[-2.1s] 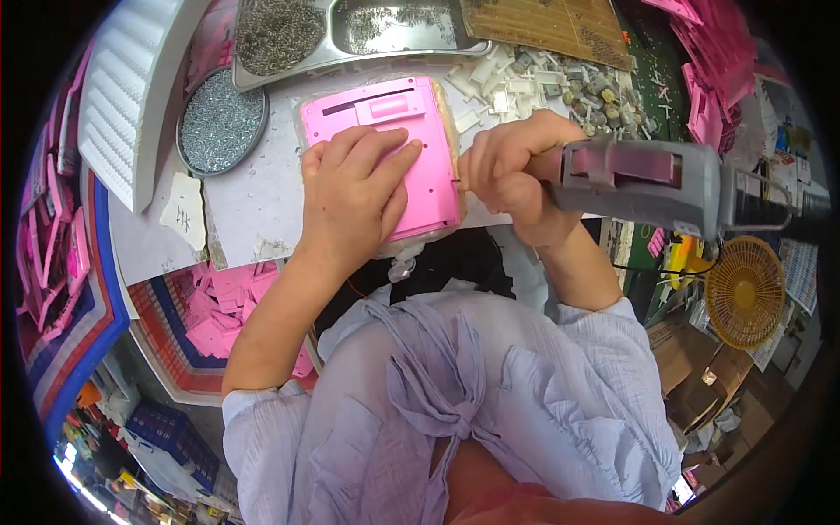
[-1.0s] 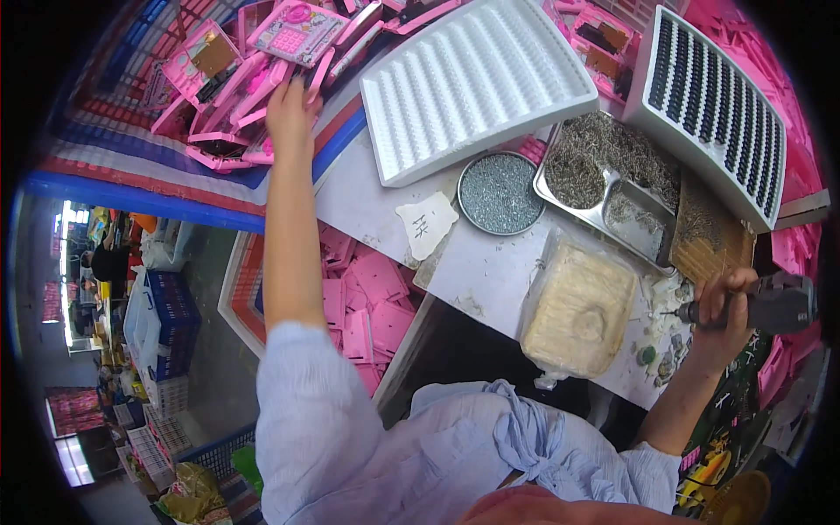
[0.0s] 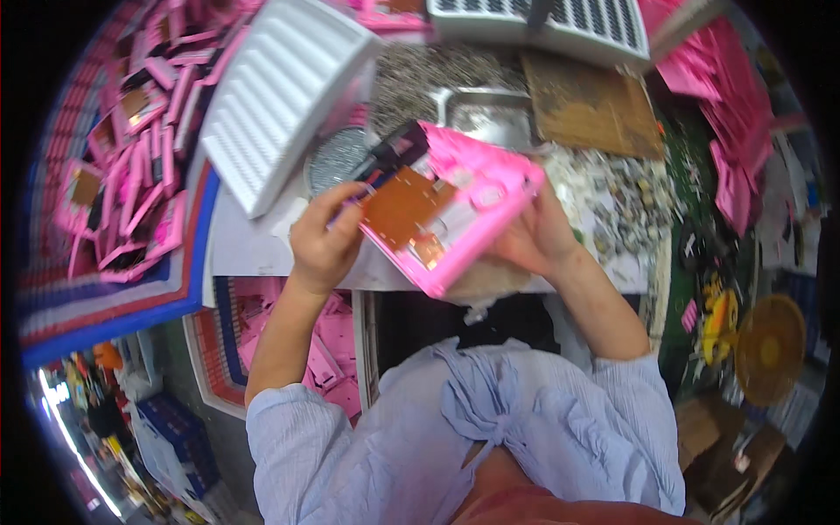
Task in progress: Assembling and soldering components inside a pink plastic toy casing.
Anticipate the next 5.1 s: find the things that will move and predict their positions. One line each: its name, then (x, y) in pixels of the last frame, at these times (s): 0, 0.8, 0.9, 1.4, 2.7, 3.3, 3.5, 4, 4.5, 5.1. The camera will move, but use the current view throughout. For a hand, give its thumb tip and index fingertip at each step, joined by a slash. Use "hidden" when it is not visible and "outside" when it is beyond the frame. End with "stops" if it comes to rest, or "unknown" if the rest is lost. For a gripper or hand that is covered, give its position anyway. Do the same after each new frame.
open pink toy casing with circuit board: (446, 206) (474, 231) stops
small round black speaker: hidden hidden hidden hidden hidden hidden hidden (525, 227) (496, 264) (494, 265)
left hand: (356, 207)/(357, 199) (442, 237)/(456, 214) (472, 242)/(484, 216) (480, 301)/(499, 281) (436, 306)/(437, 295) (435, 308)/(438, 297) (434, 308)/(436, 297) (436, 302)/(438, 291) (435, 304)/(442, 289) (436, 297)/(470, 269)
right hand: (538, 159)/(469, 166) (518, 229)/(510, 202) (519, 231)/(509, 206) (509, 352)/(492, 335) (493, 246)/(493, 214) (584, 27)/(586, 22) (564, 24)/(568, 20) (544, 222)/(541, 205) (507, 271)/(499, 254) (506, 273)/(495, 253)

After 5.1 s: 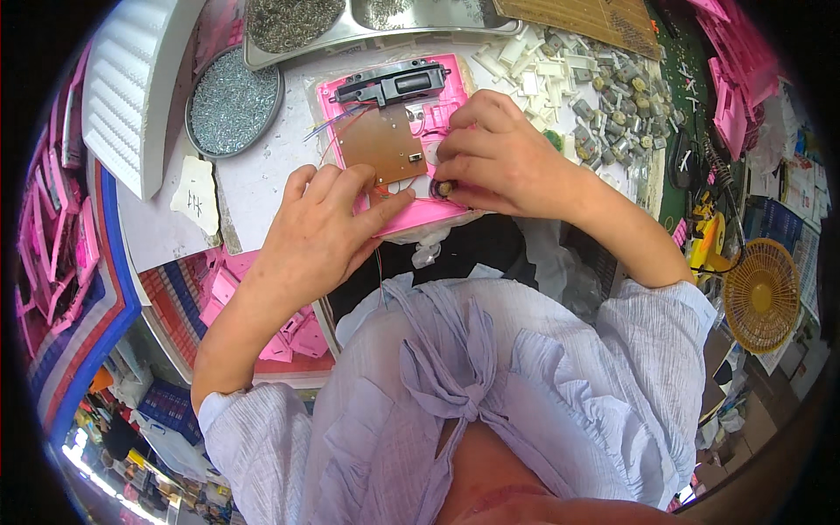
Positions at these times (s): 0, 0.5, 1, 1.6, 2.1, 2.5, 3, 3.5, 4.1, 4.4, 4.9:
white plastic plunger piece: hidden hidden hidden hidden (554, 71) (583, 51) (585, 68) (582, 75) (540, 70) (530, 75) (502, 143)
left hand: (372, 237)/(409, 196) (370, 241)/(405, 199) (370, 239)/(405, 200) (371, 248)/(411, 193) (434, 3)/outside outside (403, 3)/outside outside outside (399, 13)/(395, 5) (445, 156)/(456, 140)
right hand: (460, 193)/(442, 171) (463, 206)/(450, 191) (459, 198)/(450, 184) (542, 119)/(528, 105) (556, 84)/(555, 63) (575, 56)/(577, 39) (563, 72)/(570, 53) (553, 76)/(567, 58) (516, 77)/(529, 59) (506, 85)/(520, 68) (511, 159)/(525, 124)

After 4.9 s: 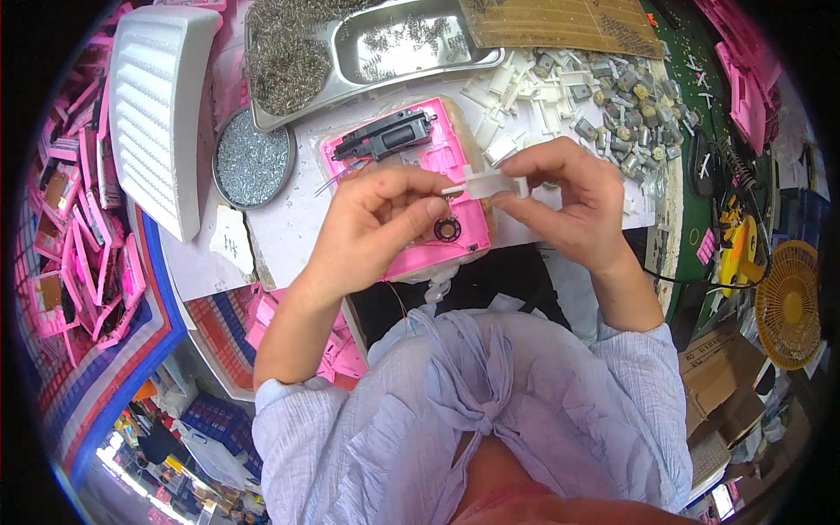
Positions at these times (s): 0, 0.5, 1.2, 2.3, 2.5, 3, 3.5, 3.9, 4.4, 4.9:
white plastic plunger piece: (491, 185) (497, 219) (475, 193) (452, 195) hidden hidden hidden (451, 196) stops
small grey motor: hidden hidden hidden hidden hidden hidden (531, 151) (574, 166) (570, 169) (584, 176)
left hand: (438, 204)/(450, 185) (441, 208)/(443, 194) (408, 197)/(402, 192) (423, 205)/(415, 187) (445, 233)/(445, 196) (437, 220)/(446, 191) (509, 159)/(508, 152) (520, 89)/(512, 80) outside outside
right hand: (500, 200)/(508, 165) (509, 226)/(508, 201) (499, 202)/(499, 176) (469, 199)/(465, 170) (484, 199)/(479, 166) (584, 98)/(580, 82) (529, 185)/(531, 137) (569, 192)/(574, 139) (570, 192)/(573, 147) (582, 199)/(590, 152)

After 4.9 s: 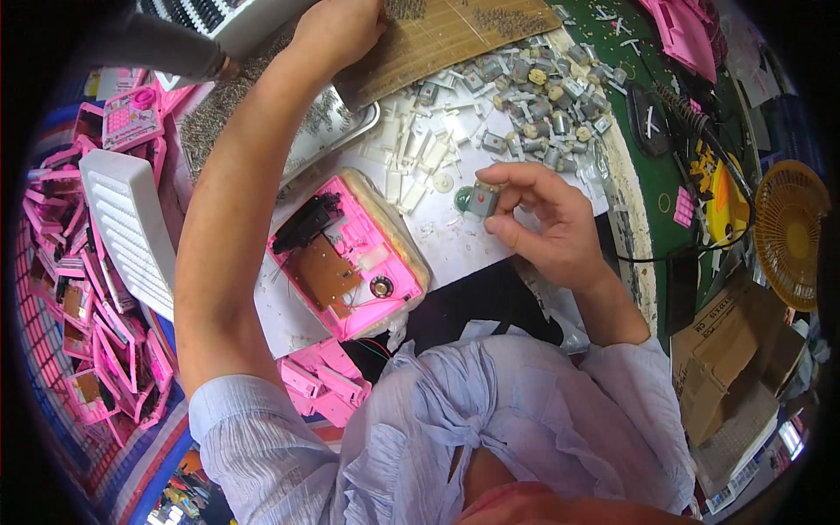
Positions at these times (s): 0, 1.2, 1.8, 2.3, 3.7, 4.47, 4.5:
small grey motor: (482, 201) (466, 181) (370, 198) (384, 182) hidden (411, 268) (412, 263)
left hand: (372, 25)/(359, 25) (362, 221)/(365, 198) (362, 233)/(346, 230) (365, 232)/(362, 223) (336, 293)/(326, 283) (388, 309)/(384, 299) (386, 308)/(382, 297)
right hand: (489, 224)/(479, 174) (462, 214)/(454, 165) (376, 226)/(373, 172) (379, 222)/(390, 150) (431, 324)/(408, 303) (420, 278)/(422, 273) (423, 269)/(426, 268)

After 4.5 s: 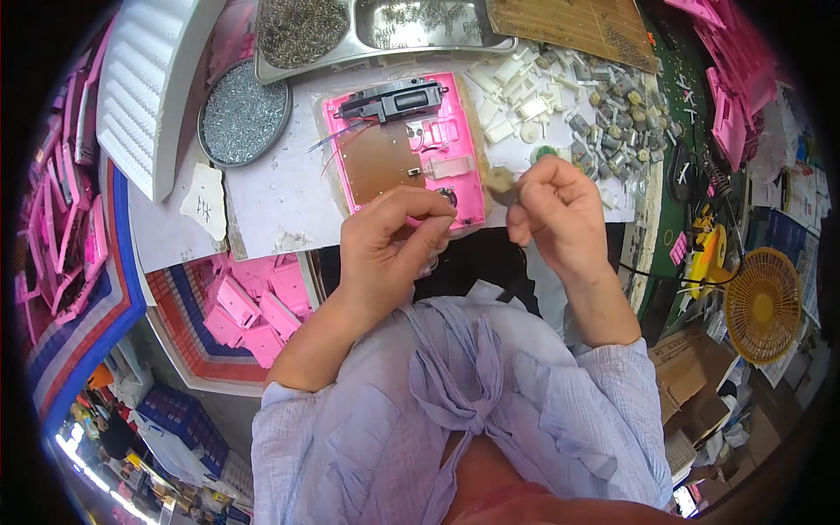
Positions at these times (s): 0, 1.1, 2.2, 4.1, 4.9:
small grey motor: (501, 186) (468, 218) (451, 226) (449, 132) hidden
left hand: (444, 226)/(446, 212) (452, 243)/(438, 209) (437, 234)/(438, 215) (357, 176)/(351, 167) (363, 189)/(351, 180)
right hand: (514, 196)/(513, 197) (475, 248)/(451, 190) (473, 246)/(468, 230) (459, 136)/(457, 116) (352, 154)/(347, 135)

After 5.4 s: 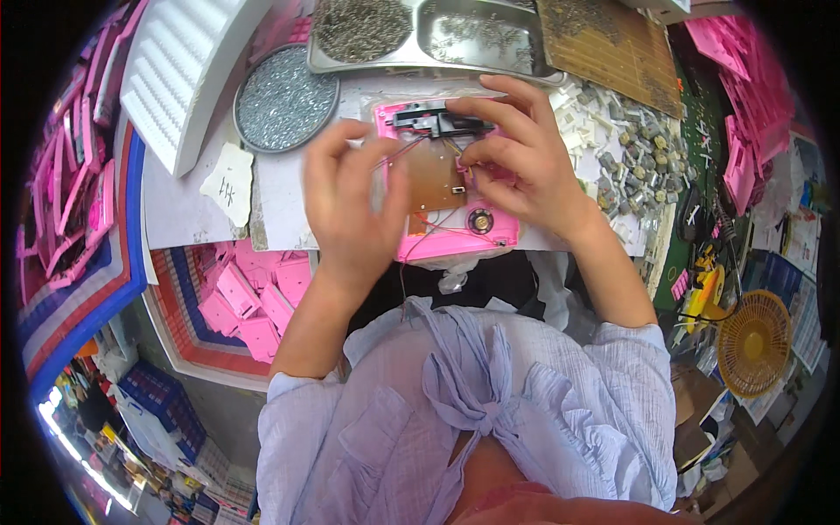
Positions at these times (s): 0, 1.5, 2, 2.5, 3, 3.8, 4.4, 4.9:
black soldering iron: hidden (726, 254) (622, 202) (544, 144) (564, 166) (588, 230) (582, 229) (590, 232)
left hand: (405, 167)/(401, 143) (468, 152)/(469, 145) (469, 151)/(472, 148) (469, 156)/(469, 153) (473, 162)/(471, 151) unknown
right hand: (478, 169)/(472, 155) (737, 259)/(735, 245) (597, 210)/(623, 173) (501, 152)/(514, 101) (531, 171)/(551, 135) (568, 228)/(573, 203) (559, 225)/(565, 201) (569, 225)/(580, 204)

